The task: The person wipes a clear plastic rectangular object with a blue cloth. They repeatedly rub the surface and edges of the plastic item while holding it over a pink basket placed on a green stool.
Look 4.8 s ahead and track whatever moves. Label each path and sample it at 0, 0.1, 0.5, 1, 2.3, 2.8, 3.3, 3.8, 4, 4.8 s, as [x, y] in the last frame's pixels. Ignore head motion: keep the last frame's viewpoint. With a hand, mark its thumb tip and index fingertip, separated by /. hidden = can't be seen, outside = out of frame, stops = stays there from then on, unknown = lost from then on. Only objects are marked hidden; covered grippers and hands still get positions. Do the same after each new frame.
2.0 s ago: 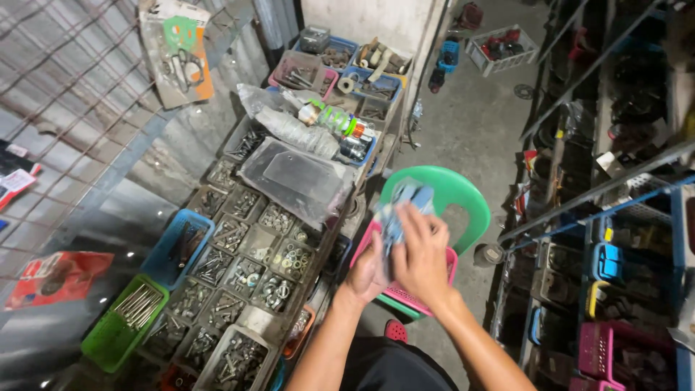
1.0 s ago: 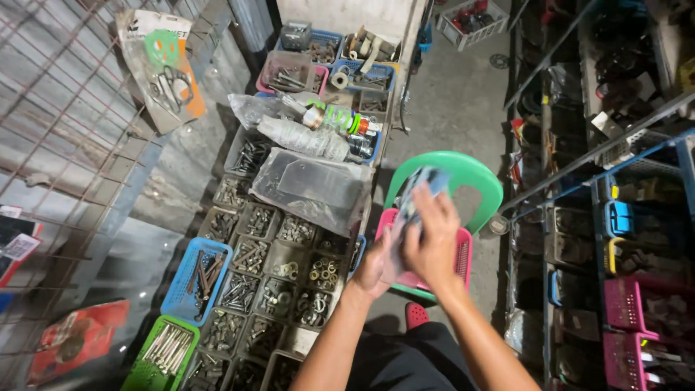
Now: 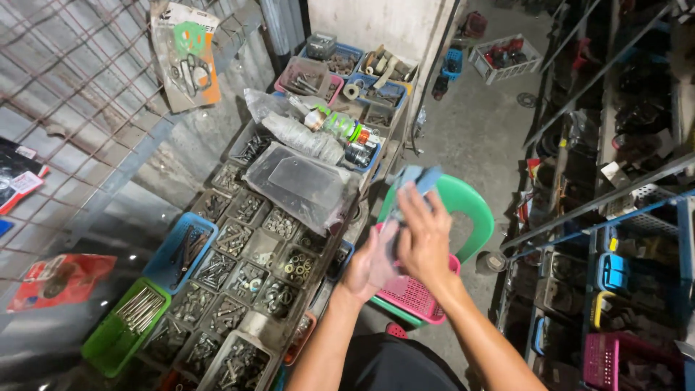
clear plastic rectangular plate: [395, 230] [385, 222] [378, 217] [388, 221] [409, 238] [396, 239] [399, 215] [391, 225] [373, 226] [388, 228]
blue cloth: [413, 191] [391, 205] [386, 204] [393, 222] [429, 192] [431, 197] [377, 228] [394, 221] [395, 231] [409, 234]
left hand: [370, 222]/[402, 210] [354, 214]/[387, 206] [352, 214]/[371, 213] [373, 210]/[391, 204] [386, 224]/[411, 217] [386, 239]/[411, 218] [355, 200]/[387, 211] [361, 229]/[382, 227] [357, 238]/[374, 227] [374, 240]/[378, 213]
right hand: [408, 228]/[397, 192] [387, 247]/[370, 214] [371, 236]/[371, 204] [382, 235]/[393, 206] [410, 212]/[413, 183] [408, 215]/[409, 189] [368, 260]/[358, 238] [380, 249]/[371, 223] [386, 267]/[376, 241] [404, 211]/[403, 230]

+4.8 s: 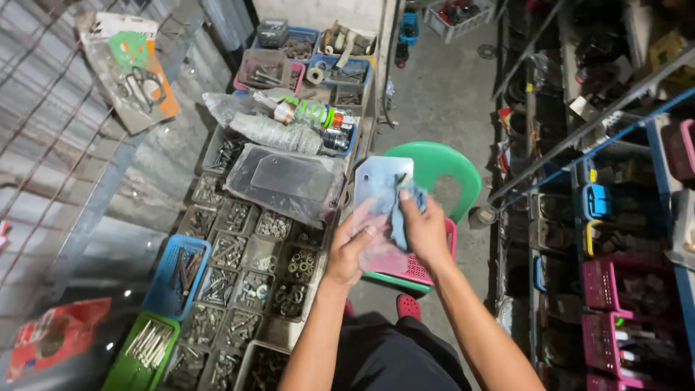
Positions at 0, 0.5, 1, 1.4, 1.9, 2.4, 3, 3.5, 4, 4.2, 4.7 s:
clear plastic rectangular plate: [383, 213] [392, 226] [430, 228] [470, 248] [477, 255] [436, 228] [402, 210] [402, 211] [418, 218] [425, 224] [397, 220]
blue cloth: [406, 214] [423, 214] [449, 191] [480, 211] [485, 233] [432, 240] [401, 204] [393, 222] [421, 219] [423, 224] [397, 227]
left hand: [372, 227]/[369, 199] [387, 239]/[390, 210] [430, 230]/[433, 201] [449, 228]/[476, 223] [449, 250]/[476, 231] [397, 226]/[418, 215] [377, 203]/[389, 201] [366, 211]/[387, 200] [390, 212]/[405, 206] [389, 229]/[413, 213] [358, 218]/[384, 208]
right hand: [397, 192]/[399, 211] [418, 195]/[413, 215] [447, 195]/[451, 182] [473, 231]/[477, 197] [480, 260]/[476, 227] [424, 268]/[420, 228] [389, 229]/[398, 194] [380, 239]/[385, 203] [415, 261]/[414, 223] [416, 256]/[405, 216] [393, 262]/[383, 225]

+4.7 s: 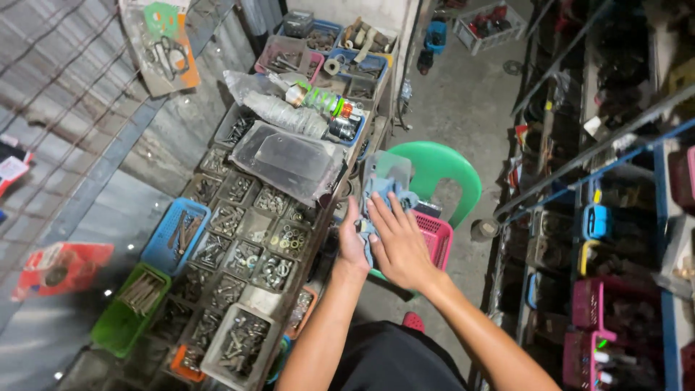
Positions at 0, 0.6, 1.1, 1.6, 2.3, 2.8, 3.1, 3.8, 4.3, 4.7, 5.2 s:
clear plastic rectangular plate: [384, 203] [396, 195] [400, 193] [393, 203] [382, 184] [395, 219] [411, 193] [449, 213] [431, 212] [402, 210] [386, 208]
blue cloth: [381, 206] [430, 173] [407, 196] [398, 202] [356, 204] [416, 191] [387, 212] [448, 245] [434, 219] [428, 171] [392, 182]
left hand: [347, 196]/[374, 190] [382, 203]/[376, 174] [386, 191]/[403, 185] [371, 197]/[392, 184] [357, 179]/[385, 162] [387, 204]/[413, 191] [389, 186]/[405, 169] [422, 214]/[439, 192] [403, 231]/[411, 214] [382, 202]/[405, 194] [365, 196]/[393, 191]
right hand: [373, 239]/[368, 203] [434, 181]/[450, 160] [409, 202]/[416, 175] [389, 238]/[389, 204] [351, 233]/[358, 197] [420, 205]/[409, 171] [390, 241]/[393, 205] [454, 272]/[449, 232] [431, 261]/[420, 225] [428, 177]/[432, 148] [392, 194]/[395, 162]

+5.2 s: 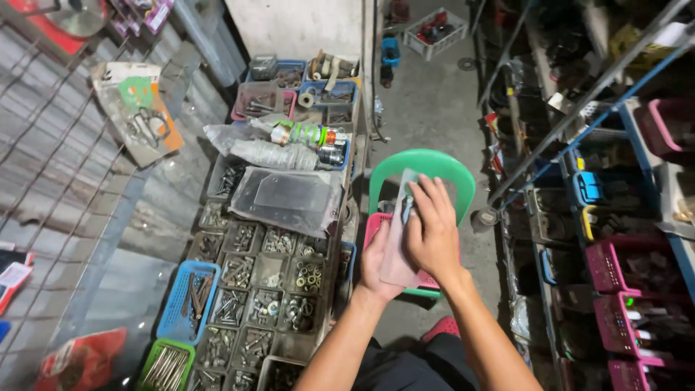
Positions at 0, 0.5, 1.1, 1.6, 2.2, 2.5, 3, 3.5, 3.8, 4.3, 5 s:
clear plastic rectangular plate: [406, 228] [407, 213] [443, 218] [443, 225] [403, 216] [401, 214] [403, 217] [423, 215] [444, 216] [459, 236] [413, 247]
blue cloth: [410, 203] [399, 217] [462, 222] [469, 271] [421, 241] [387, 247] [408, 244] [424, 207] [446, 216] [459, 217] [414, 190]
left hand: [383, 221]/[408, 209] [382, 215]/[401, 204] [418, 219]/[426, 193] [424, 238]/[420, 213] [378, 218]/[383, 195] [376, 215]/[389, 194] [376, 213]/[390, 194] [397, 207]/[417, 191] [416, 212]/[431, 195] [442, 232]/[455, 217] [393, 242]/[404, 214]
right hand: [413, 214]/[409, 183] [402, 233]/[394, 206] [461, 226]/[457, 211] [466, 270]/[464, 259] [418, 243]/[421, 234] [380, 249]/[386, 241] [396, 239]/[409, 241] [412, 203]/[428, 208] [432, 217]/[446, 218] [452, 214]/[463, 216] [410, 196]/[409, 179]

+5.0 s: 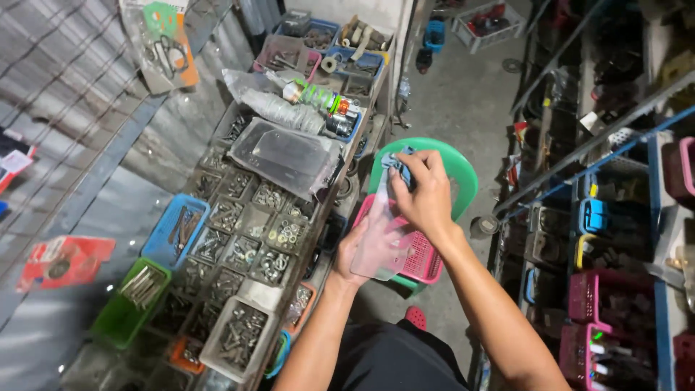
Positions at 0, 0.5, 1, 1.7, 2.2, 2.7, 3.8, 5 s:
clear plastic rectangular plate: [384, 225] [361, 199] [368, 211] [404, 184] [439, 197] [417, 205] [327, 230] [436, 258]
blue cloth: [397, 168] [344, 198] [380, 187] [437, 202] [473, 203] [450, 214] [362, 194] [450, 213]
left hand: [366, 215]/[385, 191] [339, 202]/[355, 196] [348, 209]/[366, 200] [401, 192]/[392, 168] [435, 217]/[438, 213] [404, 222]/[407, 219] [310, 234]/[309, 200] [431, 282]/[442, 226]
right hand: [392, 174]/[395, 157] [341, 215]/[337, 196] [383, 216]/[379, 186] [429, 209]/[434, 197] [462, 200]/[464, 211] [440, 210]/[445, 225] [351, 189]/[352, 202] [444, 221]/[441, 195]

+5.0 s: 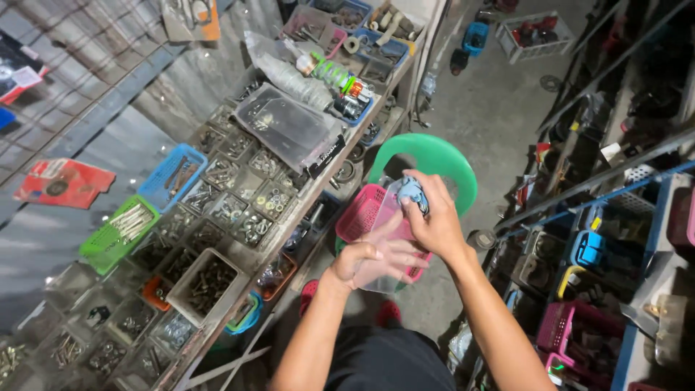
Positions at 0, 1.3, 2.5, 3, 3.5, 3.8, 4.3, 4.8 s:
clear plastic rectangular plate: [389, 237] [301, 180] [338, 201] [284, 198] [300, 188] [340, 203] [394, 221] [351, 216]
blue cloth: [412, 194] [312, 149] [401, 152] [313, 174] [324, 165] [366, 180] [414, 211] [369, 219]
left hand: [379, 259]/[403, 207] [302, 189]/[307, 184] [330, 200]/[335, 190] [287, 197]/[291, 192] [294, 183]/[297, 178] [335, 196]/[337, 191] [392, 222]/[390, 216] [343, 215]/[346, 219]
right hand: [405, 202]/[404, 174] [303, 152]/[312, 141] [428, 116]/[419, 127] [323, 152]/[320, 176] [330, 162]/[342, 146] [372, 168]/[366, 185] [415, 216]/[414, 206] [369, 214]/[369, 211]

